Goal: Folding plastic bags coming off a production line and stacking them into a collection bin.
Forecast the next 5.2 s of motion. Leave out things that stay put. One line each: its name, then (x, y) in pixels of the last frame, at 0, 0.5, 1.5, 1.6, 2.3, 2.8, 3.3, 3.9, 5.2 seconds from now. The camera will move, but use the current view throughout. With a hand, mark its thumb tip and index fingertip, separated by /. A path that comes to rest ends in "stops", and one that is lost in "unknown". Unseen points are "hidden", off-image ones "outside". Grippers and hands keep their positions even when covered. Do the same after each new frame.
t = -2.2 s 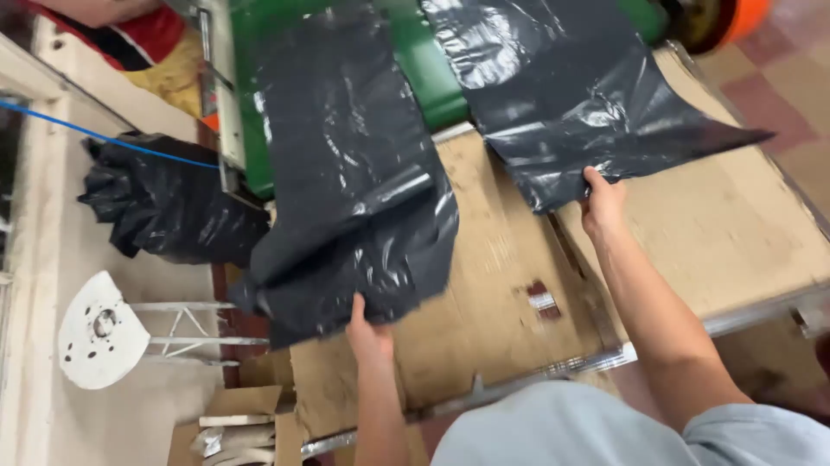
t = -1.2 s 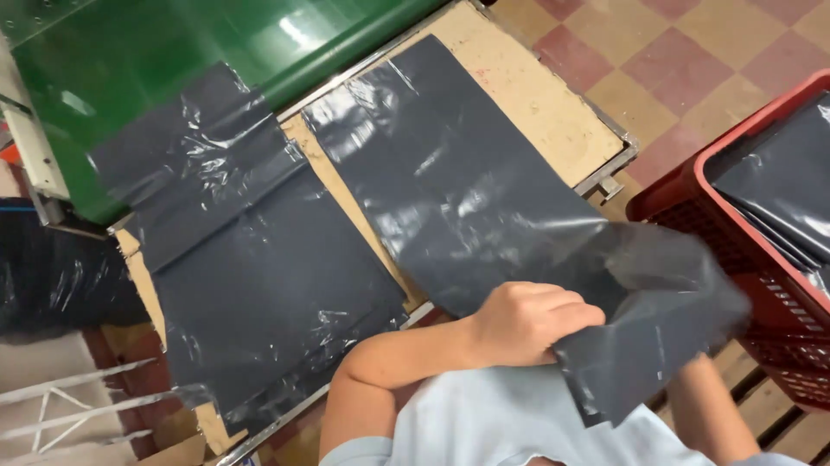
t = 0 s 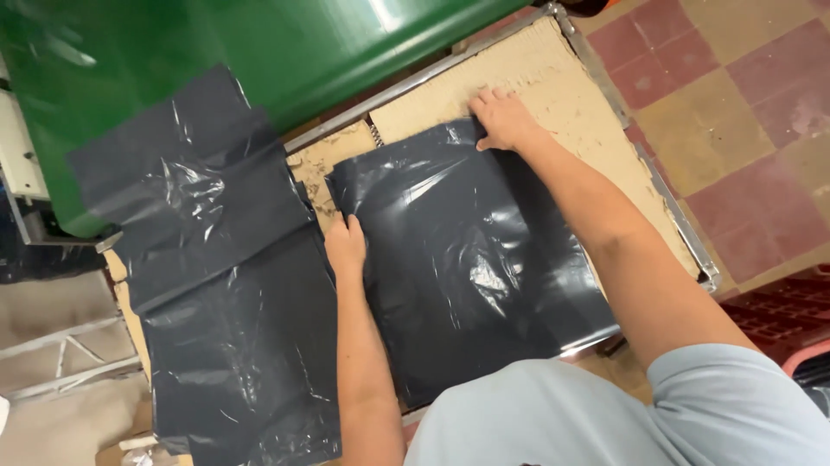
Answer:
black plastic bag bundle: (467, 252) (466, 271) (454, 221) (457, 222) (462, 233) (496, 220) (485, 222) stops
black plastic bag bundle: (220, 272) (220, 272) (220, 272) (220, 272) (220, 272) (220, 272) (220, 272) (271, 328) (274, 325)
left hand: (349, 216)/(349, 217) (351, 185)/(361, 171) (423, 309)/(403, 290) (432, 260)/(420, 242) (452, 333)/(439, 336) (435, 235)/(428, 233) (216, 393)/(189, 400) outside/(169, 454) (204, 448)/(212, 427)
right hand: (479, 149)/(473, 106) (483, 147)/(474, 140) (532, 266)/(533, 243) (483, 259)/(496, 230) (466, 320)/(444, 291) (536, 255)/(529, 249) (431, 313)/(434, 296) (215, 451)/(198, 435) (193, 443)/(207, 415)

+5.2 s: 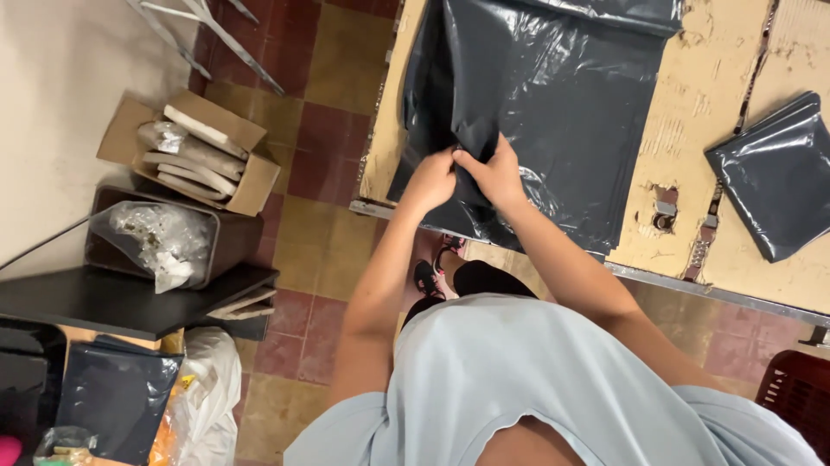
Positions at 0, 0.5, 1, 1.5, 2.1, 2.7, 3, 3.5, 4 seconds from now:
black plastic bag bundle: (538, 116) (544, 107) (573, 104) (534, 115) (524, 133) (523, 108) (529, 98) (534, 146) (559, 229)
left hand: (458, 165)/(467, 154) (454, 123)/(453, 110) (491, 135)/(478, 123) (409, 219)/(406, 200) (434, 175)/(415, 182) (474, 187)/(445, 185) (487, 179)/(452, 171) (463, 221)/(441, 206) (443, 272)/(471, 248)
right hand: (453, 153)/(474, 140) (432, 175)/(465, 126) (522, 124)/(523, 126) (540, 125)/(540, 132) (426, 282)/(427, 276) (599, 194)/(617, 192) (606, 198)/(642, 204) (646, 248)/(678, 229) (798, 320)/(768, 269)

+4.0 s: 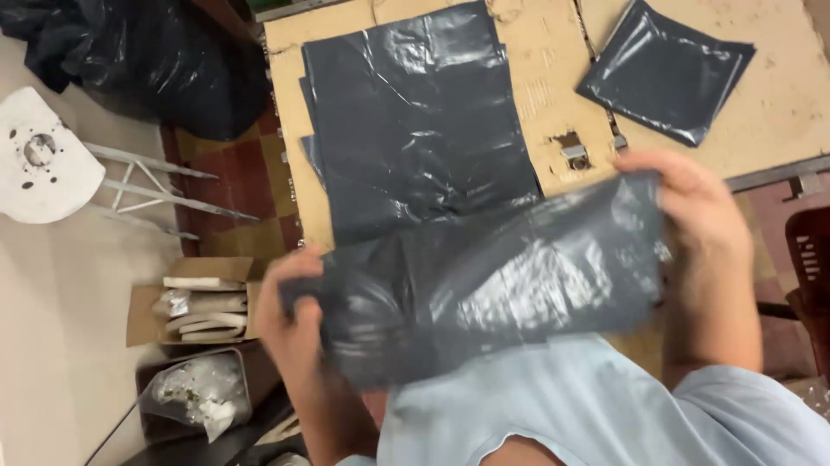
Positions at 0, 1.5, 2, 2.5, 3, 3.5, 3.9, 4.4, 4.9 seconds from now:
black plastic bag bundle: (667, 71) (667, 71) (667, 71) (667, 71) (667, 71) (651, 78) (643, 87) outside outside
black plastic bag bundle: (447, 220) (416, 160) (437, 154) (458, 159) (460, 161) (494, 153) (533, 138) (695, 99) (742, 95)
left hand: (310, 303)/(320, 275) (297, 148)/(333, 148) (402, 243)/(399, 225) (385, 127)/(406, 152) (435, 123)/(413, 107) (477, 91)/(466, 85) (517, 103)/(510, 84) (750, 26)/outside outside
right hand: (658, 194)/(625, 164) (501, 119)/(498, 118) (432, 226)/(415, 193) (479, 205)/(478, 206) (625, 115)/(630, 100) (668, 78)/(718, 26) (667, 81)/(695, 71) outside outside

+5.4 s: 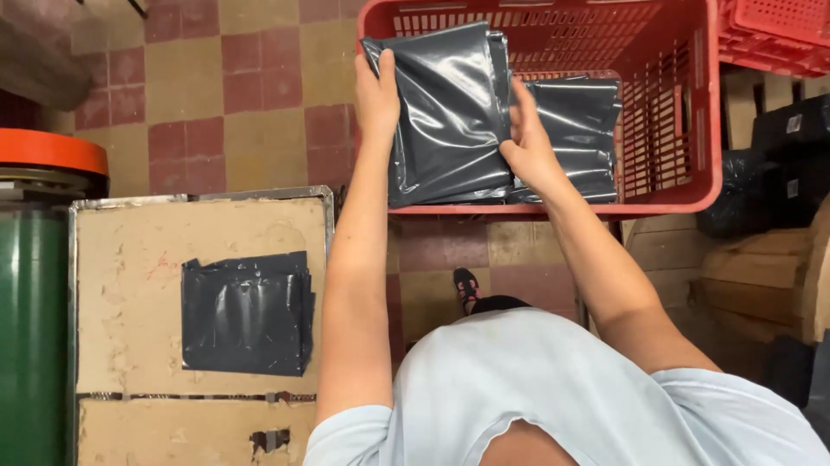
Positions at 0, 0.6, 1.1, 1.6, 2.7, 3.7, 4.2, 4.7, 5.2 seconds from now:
black plastic bag bundle: hidden hidden hidden hidden (116, 269) (299, 260) stops
left hand: (382, 51)/(379, 54) (367, 59)/(376, 55) (452, 141)/(428, 103) (480, 168)/(436, 116) outside outside outside outside outside
right hand: (504, 140)/(514, 76) (454, 58)/(460, 37) (443, 70)/(406, 49) (400, 95)/(376, 62) (84, 361)/(102, 347) outside outside outside outside

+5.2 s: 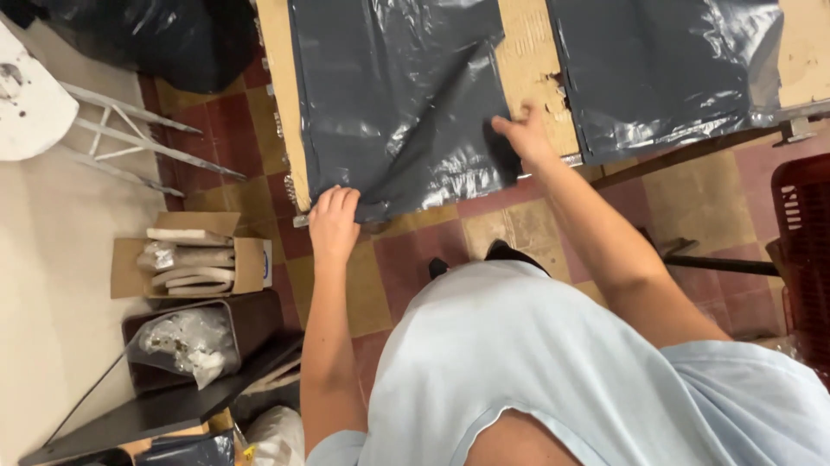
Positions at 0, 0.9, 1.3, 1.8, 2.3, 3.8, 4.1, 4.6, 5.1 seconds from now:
black plastic bag bundle: (402, 104) (468, 174) (421, 55) (415, 44) (410, 47) (417, 68) (414, 65) (417, 65) (415, 44)
left hand: (350, 220)/(357, 198) (401, 286)/(412, 297) outside outside (342, 135)/(331, 157) (360, 178)/(351, 179) (363, 182)/(355, 182) (359, 166)/(357, 178) (375, 145)/(358, 139)
right hand: (488, 125)/(512, 106) (680, 188)/(662, 194) outside/(532, 8) (478, 3)/outside (539, 102)/(547, 103) (546, 135)/(558, 128) (539, 144)/(551, 138) (541, 121)/(549, 122) (524, 97)/(530, 81)

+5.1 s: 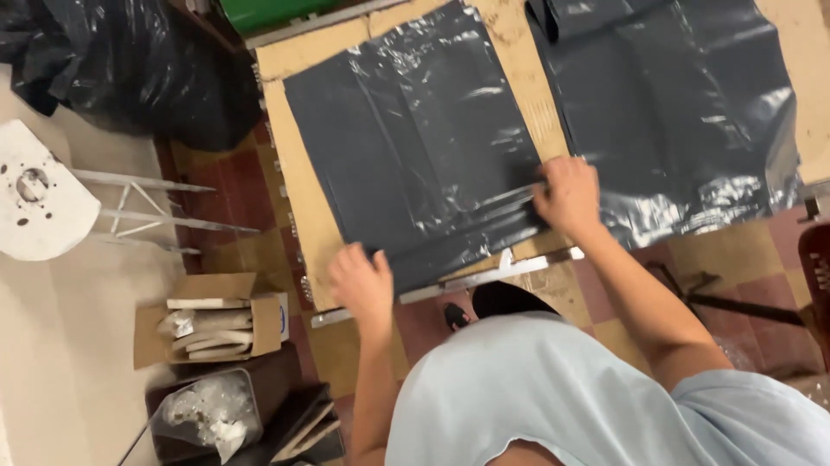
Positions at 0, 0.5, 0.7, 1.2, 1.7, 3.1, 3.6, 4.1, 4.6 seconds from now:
black plastic bag bundle: (418, 149) (427, 137) (425, 132) (420, 122) (415, 142) (441, 167) (438, 169) (447, 191) (397, 202)
left hand: (383, 249)/(366, 244) (433, 142)/(422, 121) (453, 141)/(443, 120) (455, 140)/(434, 114) (386, 129)/(412, 128) (400, 144)/(380, 129) (415, 262)/(397, 234) (369, 193)/(384, 205) (340, 200)/(325, 215)
right hand: (531, 190)/(536, 177) (437, 53)/(430, 31) (430, 49)/(429, 41) (414, 22)/(415, 15) (425, 46)/(429, 31) (446, 111)/(448, 96) (459, 207)/(453, 170) (485, 229)/(476, 227) (532, 220)/(521, 214)

